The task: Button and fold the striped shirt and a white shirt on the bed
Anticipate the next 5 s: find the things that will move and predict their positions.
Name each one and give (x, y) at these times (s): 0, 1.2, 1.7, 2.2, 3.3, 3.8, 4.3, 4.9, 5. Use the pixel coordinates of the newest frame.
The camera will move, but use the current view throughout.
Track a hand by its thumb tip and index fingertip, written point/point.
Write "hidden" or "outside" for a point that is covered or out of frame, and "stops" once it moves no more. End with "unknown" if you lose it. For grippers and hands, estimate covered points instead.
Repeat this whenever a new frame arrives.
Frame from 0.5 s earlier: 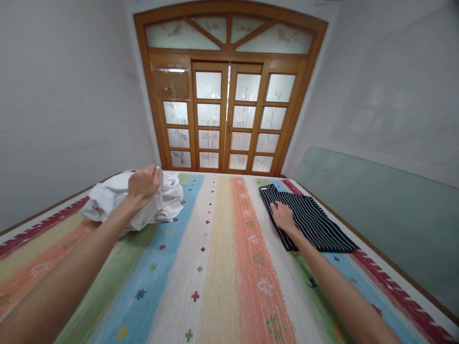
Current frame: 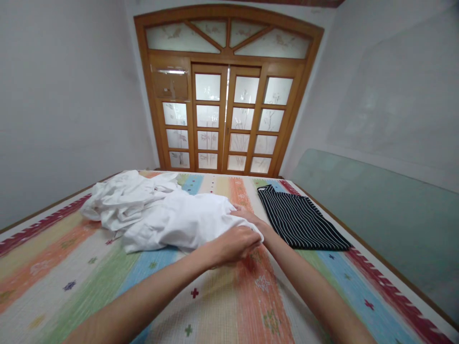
white button-up shirt: (188, 220) (230, 226) (228, 239) (231, 245) (242, 238) (241, 236) (235, 231) (232, 244) (235, 238)
left hand: (257, 243)/(255, 247) (194, 211)/(192, 216) (207, 235)/(206, 234) (201, 223)/(204, 224) (191, 224)/(187, 226) (189, 205)/(182, 205) unknown

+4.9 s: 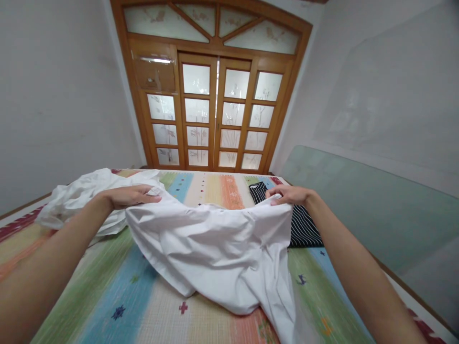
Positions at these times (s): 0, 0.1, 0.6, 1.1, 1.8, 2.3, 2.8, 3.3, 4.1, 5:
white button-up shirt: (224, 250) (227, 241) (226, 248) (226, 247) (229, 242) (219, 237) (225, 241) (223, 239) stops
left hand: (163, 199)/(160, 202) (171, 183)/(168, 187) (181, 203)/(179, 203) (177, 203)/(172, 209) (176, 231)/(173, 235) (154, 175)/(152, 177) (204, 223)/(208, 228) (179, 217)/(173, 214) (180, 197)/(169, 201) (186, 197)/(184, 202)
right hand: (271, 204)/(272, 202) (260, 187)/(261, 187) (240, 197)/(237, 194) (206, 211)/(211, 203) (206, 204)/(207, 201) (200, 203)/(203, 199) (207, 197)/(209, 197) (198, 201)/(196, 199) (216, 195)/(215, 198) (216, 198)/(215, 202)

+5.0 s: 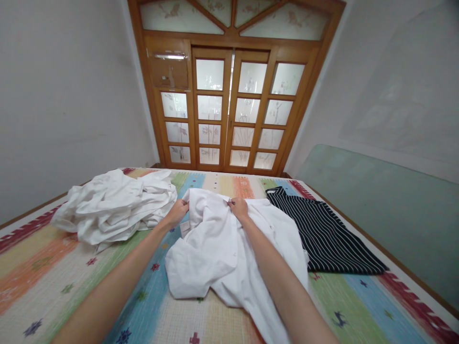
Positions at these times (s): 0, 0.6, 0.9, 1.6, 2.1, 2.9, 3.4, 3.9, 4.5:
white button-up shirt: (237, 248) (231, 249) (230, 244) (232, 243) (233, 243) (233, 244) (234, 260) (236, 310) (237, 302)
left hand: (198, 204)/(196, 209) (145, 208)/(140, 203) (132, 193)/(126, 188) (159, 274)/(174, 249) (170, 264)/(179, 250) (189, 253)/(187, 235) (157, 246)/(154, 229) (176, 312)/(178, 299) outside
right hand: (229, 203)/(228, 207) (228, 204)/(228, 207) (227, 203)/(226, 202) (262, 224)/(260, 226) (294, 297)/(280, 279) (292, 249)/(283, 245) (335, 256)/(339, 259) (295, 292)/(284, 279) (230, 261)/(224, 246)

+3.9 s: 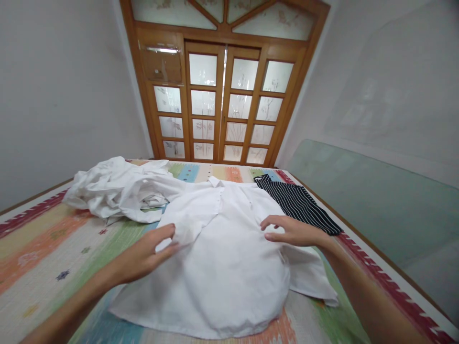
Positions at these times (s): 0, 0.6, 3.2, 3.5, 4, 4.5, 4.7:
white button-up shirt: (224, 253) (226, 254) (221, 239) (223, 243) (222, 241) stops
left hand: (179, 249)/(179, 246) (186, 316)/(196, 322) (221, 260)/(229, 257) (179, 191)/(179, 190) unknown
right hand: (266, 237)/(261, 233) (221, 228)/(216, 219) (214, 190)/(219, 185) stops

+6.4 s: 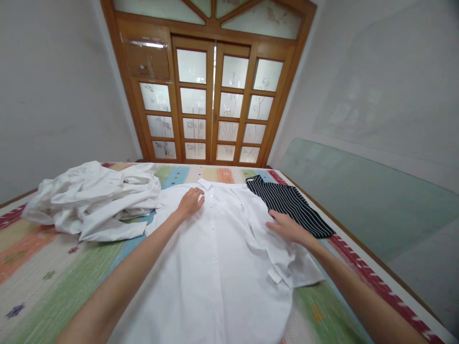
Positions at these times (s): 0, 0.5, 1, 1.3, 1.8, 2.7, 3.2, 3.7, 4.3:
white button-up shirt: (217, 250) (203, 253) (201, 253) (200, 252) (201, 249) stops
left hand: (203, 197)/(204, 196) (232, 207)/(231, 202) (208, 197)/(209, 203) (204, 203)/(209, 201) (204, 207)/(210, 201) (204, 205)/(207, 202) stops
right hand: (267, 225)/(265, 225) (217, 274)/(215, 261) (242, 311)/(241, 309) (234, 259)/(237, 267) (233, 208)/(231, 205) (244, 192)/(243, 192) (247, 183)/(243, 180) (248, 208)/(246, 206) (245, 175)/(245, 180)

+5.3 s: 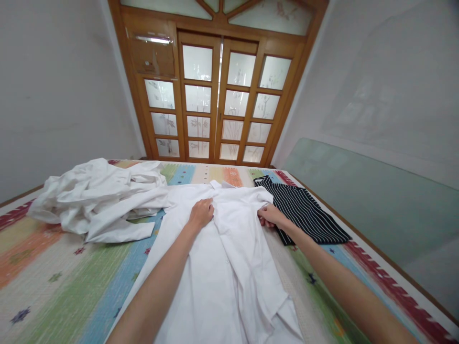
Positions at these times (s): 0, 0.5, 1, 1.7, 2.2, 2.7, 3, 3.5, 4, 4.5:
white button-up shirt: (211, 254) (210, 253) (212, 254) (212, 254) (212, 252) (216, 247) (218, 239) (219, 238) (219, 237) (222, 236)
left hand: (210, 206)/(213, 201) (211, 206)/(214, 200) (216, 210)/(216, 207) (216, 210)/(216, 207) (218, 211)/(219, 209) (215, 207)/(216, 211) (215, 183)/(218, 182) (210, 185)/(210, 185) (205, 181)/(208, 181) (214, 189)/(217, 184)
right hand: (254, 214)/(260, 219) (277, 180)/(277, 183) (293, 175)/(290, 169) (317, 211)/(316, 208) (280, 197)/(273, 193) (228, 188)/(229, 192) (227, 198)/(229, 187) (238, 189)/(237, 187) (227, 187)/(227, 187) (233, 189)/(230, 187)

